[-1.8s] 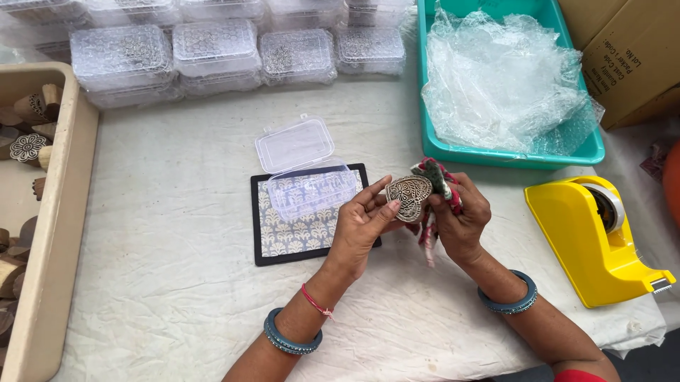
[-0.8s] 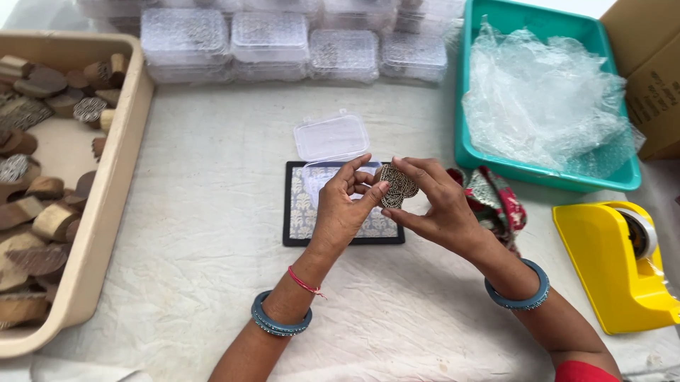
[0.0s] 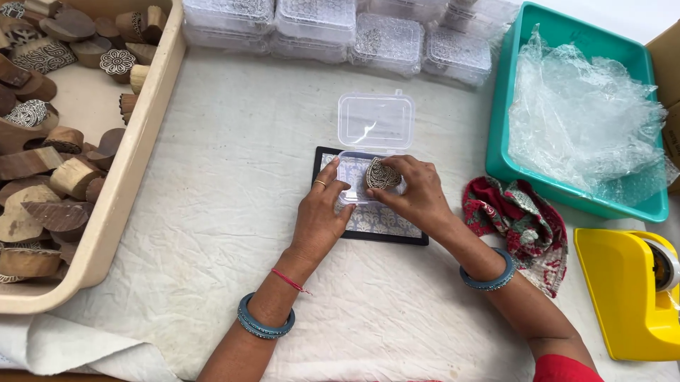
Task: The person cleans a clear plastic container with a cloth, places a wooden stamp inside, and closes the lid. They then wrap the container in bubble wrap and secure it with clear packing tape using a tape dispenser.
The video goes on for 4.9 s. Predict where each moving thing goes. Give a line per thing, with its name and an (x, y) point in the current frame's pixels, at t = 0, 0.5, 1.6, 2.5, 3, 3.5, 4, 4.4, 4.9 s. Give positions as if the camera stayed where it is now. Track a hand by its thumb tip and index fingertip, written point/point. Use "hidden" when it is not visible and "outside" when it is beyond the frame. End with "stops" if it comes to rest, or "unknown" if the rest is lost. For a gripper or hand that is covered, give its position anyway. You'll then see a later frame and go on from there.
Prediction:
left hand: (355, 208)/(348, 189) (351, 205)/(343, 198) (350, 197)/(325, 142) (358, 197)/(347, 156) (361, 212)/(353, 146) (358, 212)/(353, 146) (355, 191)/(350, 155) (373, 196)/(377, 161) (375, 204)/(378, 173)
right hand: (369, 194)/(382, 163) (362, 195)/(383, 173) (431, 159)/(416, 154) (393, 217)/(397, 163) (391, 213)/(398, 159) (390, 209)/(396, 160) (394, 220)/(408, 163) (444, 171)/(460, 133) (616, 117)/(621, 113)

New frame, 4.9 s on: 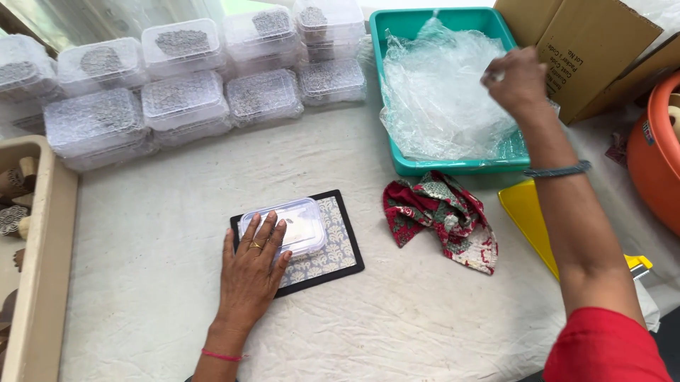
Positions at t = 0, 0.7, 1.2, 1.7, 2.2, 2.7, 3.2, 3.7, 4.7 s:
bubble wrap sheet: hidden hidden (419, 110) (406, 95) (376, 182) (336, 211) (252, 264) (210, 290) (266, 230)
pile of bubble wrap: (446, 93) (455, 82) (459, 93) (454, 94) (443, 92) (445, 94) (452, 94) (418, 117) (418, 117)
left hand: (289, 253)/(282, 222) (486, 125)/(488, 51) (432, 104)/(423, 110) (367, 133)/(376, 130) (328, 227)/(342, 224) (278, 241)/(299, 238) (191, 258)/(205, 263) (154, 254)/(175, 271) (201, 250)/(198, 232)
right hand: (486, 80)/(489, 75) (490, 91)/(487, 81) (449, 93)/(446, 86) (469, 68)/(451, 55) (460, 65)/(462, 69) (482, 82)/(486, 66) (452, 153)/(450, 138) (291, 227)/(262, 160) (313, 176)/(306, 154)

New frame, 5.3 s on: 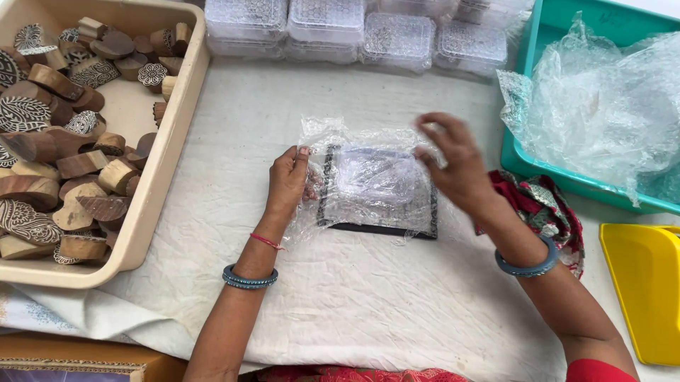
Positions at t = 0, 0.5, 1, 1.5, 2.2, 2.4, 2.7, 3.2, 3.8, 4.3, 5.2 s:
carved heart-shaped wooden stamp: (367, 175) (367, 175) (367, 175) (367, 175) (367, 175) (367, 175) (367, 175) (367, 175) (366, 169) (369, 165) (377, 152)
clear plastic hinged container: (372, 178) (372, 178) (372, 178) (372, 178) (372, 178) (372, 178) (372, 178) (369, 179) (369, 169) (373, 167) (397, 155)
bubble wrap sheet: (367, 178) (368, 179) (367, 181) (365, 181) (366, 178) (368, 181) (370, 178) (371, 181) (372, 185) (373, 179) (367, 194)
left hand: (306, 148)/(315, 160) (265, 138)/(255, 129) (309, 215)/(283, 166) (356, 235)/(356, 209) (345, 236)/(352, 227) (348, 241)/(350, 237) (382, 202)/(373, 146) (358, 213)/(349, 141) (326, 155)/(317, 147) (348, 163)/(344, 143) (346, 228)/(346, 194)
right hand: (416, 154)/(417, 125) (371, 191)/(370, 150) (369, 190)/(370, 149) (367, 191)/(367, 150) (369, 190)/(370, 150) (368, 191)/(369, 151) (376, 205)/(383, 141) (385, 220)/(396, 147) (427, 175)/(421, 166) (418, 158)/(427, 128) (408, 158)/(405, 137)

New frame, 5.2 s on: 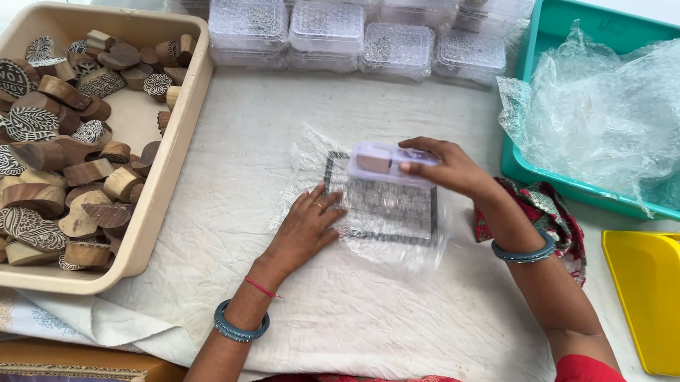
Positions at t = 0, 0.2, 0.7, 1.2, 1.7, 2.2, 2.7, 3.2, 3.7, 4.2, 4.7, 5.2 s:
carved heart-shaped wooden stamp: (373, 162) (376, 174) (347, 199) (347, 199) (347, 199) (347, 199) (347, 199) (347, 199) (347, 199) (347, 199) (347, 199) hidden
clear plastic hinged container: (393, 166) (399, 169) (366, 196) stops
bubble wrap sheet: (363, 204) (342, 215) (386, 179) (417, 205) outside (658, 96) (658, 96) hidden hidden hidden hidden hidden
bubble wrap sheet: hidden hidden hidden hidden hidden hidden hidden (656, 88) outside (582, 102) (385, 71) (373, 155)
left hand: (343, 238)/(342, 205) (268, 207)/(274, 196) (291, 159)/(299, 153) (403, 200)/(387, 157) (401, 225)/(399, 178) (398, 225)/(399, 179) (397, 226)/(402, 178) (399, 225)/(402, 178) (405, 229)/(402, 174) (520, 100)/(518, 77) (359, 88)/(354, 62) (338, 150)/(341, 98)
right hand: (404, 168)/(401, 146) (420, 141)/(420, 152) (419, 150)/(424, 106) (430, 203)/(411, 178) outside outside (630, 164)/(659, 119) outside outside (603, 107)/(592, 70) (632, 153)/(655, 135) (429, 120)/(423, 109)

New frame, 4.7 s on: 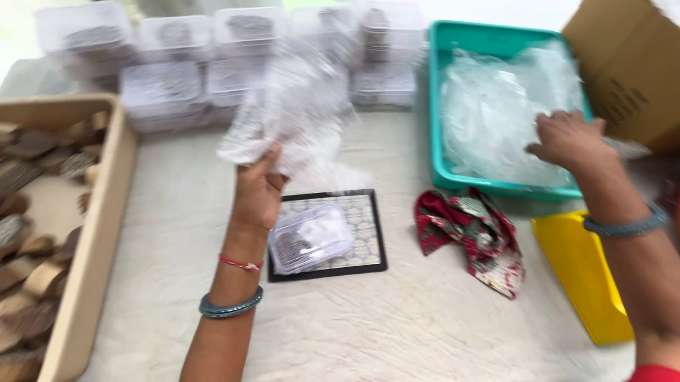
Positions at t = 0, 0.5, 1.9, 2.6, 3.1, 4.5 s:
bubble wrap sheet: (292, 122) (295, 203) (295, 188) (266, 222) (296, 209) (305, 224)
left hand: (271, 143)/(262, 118) (255, 208)/(254, 155) (253, 208)/(265, 223) (229, 213)/(242, 214) (206, 239)/(215, 246) (220, 214)/(204, 187)
right hand: (528, 148)/(541, 129) (337, 161)/(333, 151) (321, 213)/(331, 132) (288, 226)/(282, 193) (386, 158)/(374, 149) (361, 183)/(362, 171)

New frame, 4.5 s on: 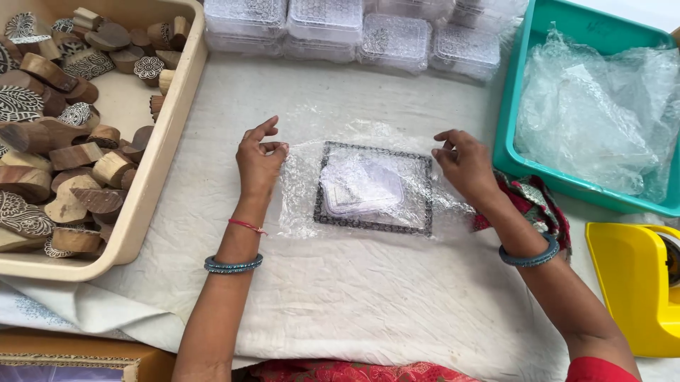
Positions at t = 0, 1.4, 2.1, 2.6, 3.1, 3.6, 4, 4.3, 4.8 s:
carved heart-shaped wooden stamp: (342, 193) (342, 193) (342, 193) (342, 193) (342, 193) (342, 193) (342, 193) (342, 193) (374, 190)
clear plastic hinged container: (362, 188) (375, 178) (388, 174) (388, 174) (388, 174) (388, 174) (388, 174) (386, 176) (381, 187)
bubble wrap sheet: (367, 178) (375, 168) (375, 174) (372, 169) (380, 169) (382, 169) (380, 172) (380, 175) (382, 196)
left hand: (286, 148)/(276, 117) (359, 211)/(347, 148) (331, 208)/(310, 195) (378, 207)/(379, 143) (387, 211)/(385, 145) (389, 214)/(388, 152) (382, 213)/(379, 141) (370, 214)/(365, 137) (355, 154)/(346, 150)
right hand: (435, 151)/(438, 139) (384, 212)/(394, 153) (408, 229)/(399, 192) (386, 207)/(396, 142) (428, 217)/(439, 163) (447, 186)/(443, 173) (391, 197)/(402, 148) (393, 218)/(407, 147) (412, 165)/(412, 169)

